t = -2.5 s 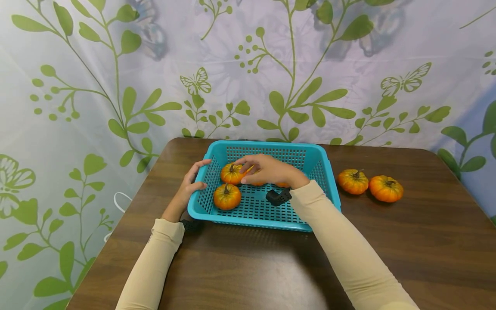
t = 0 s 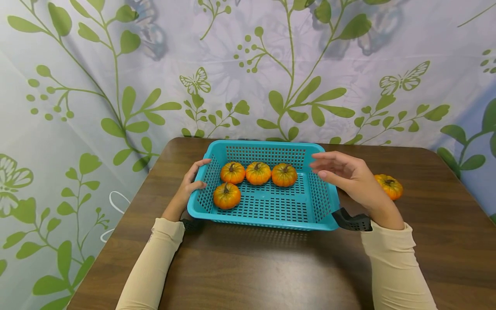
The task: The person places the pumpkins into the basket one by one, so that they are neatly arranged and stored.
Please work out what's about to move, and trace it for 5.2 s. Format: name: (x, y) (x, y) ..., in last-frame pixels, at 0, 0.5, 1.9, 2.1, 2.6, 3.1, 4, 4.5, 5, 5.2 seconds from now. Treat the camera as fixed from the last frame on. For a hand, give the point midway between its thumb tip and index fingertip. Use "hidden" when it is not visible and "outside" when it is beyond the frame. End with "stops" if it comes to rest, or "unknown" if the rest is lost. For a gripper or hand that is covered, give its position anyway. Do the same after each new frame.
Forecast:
small orange pumpkin: (388, 187) (388, 187) (388, 187) (388, 187) (388, 187) (388, 187) (389, 189) (389, 189) (394, 183) (397, 180)
right hand: (320, 166) (331, 168) (372, 166) (379, 165) (391, 169) (397, 175) (396, 185) (395, 186) (403, 182) (406, 180)

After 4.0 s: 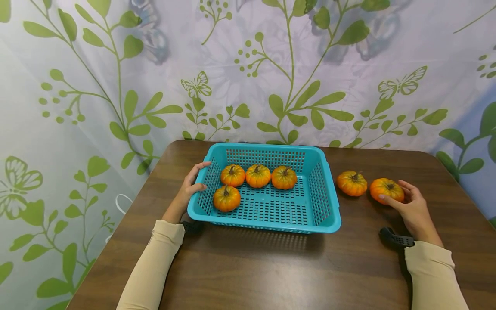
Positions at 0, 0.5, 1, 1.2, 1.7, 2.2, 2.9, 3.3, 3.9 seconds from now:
small orange pumpkin: (387, 191) (387, 191) (392, 186) (394, 183) (394, 178) (386, 172) (366, 170) (352, 175) (332, 181)
right hand: (395, 188) (394, 188) (401, 185) (405, 183) (405, 176) (396, 170) (376, 169) (362, 173) (342, 180)

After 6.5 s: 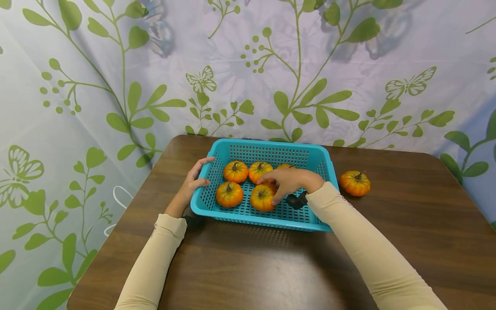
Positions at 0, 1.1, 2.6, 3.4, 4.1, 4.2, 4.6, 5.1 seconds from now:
right hand: (268, 194) (263, 193) (284, 175) (309, 170) (334, 170) (337, 171) (348, 171) (365, 162)

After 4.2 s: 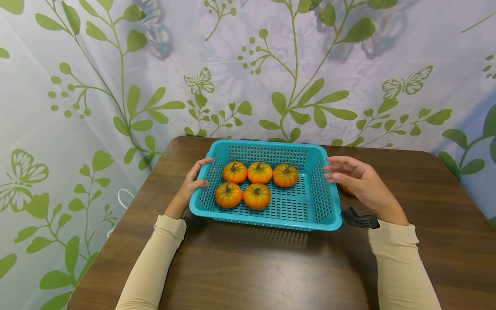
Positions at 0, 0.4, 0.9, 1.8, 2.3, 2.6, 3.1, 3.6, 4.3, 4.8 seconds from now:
small orange pumpkin: (347, 189) (347, 189) (347, 189) (347, 189) (347, 189) (353, 181) (353, 181) (355, 180) (357, 172) (355, 165)
right hand: (334, 170) (345, 170) (362, 161) (375, 169) (371, 175) (368, 178) (364, 180) (366, 179) (371, 171) (369, 165)

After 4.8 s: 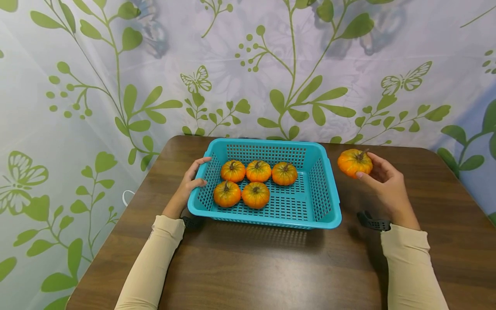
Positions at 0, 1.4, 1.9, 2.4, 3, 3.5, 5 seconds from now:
small orange pumpkin: (355, 164) (322, 174) (310, 182) (307, 189) (302, 192) (294, 198) (285, 198)
right hand: (368, 163) (334, 174) (320, 182) (315, 188) (307, 191) (300, 197) (339, 165)

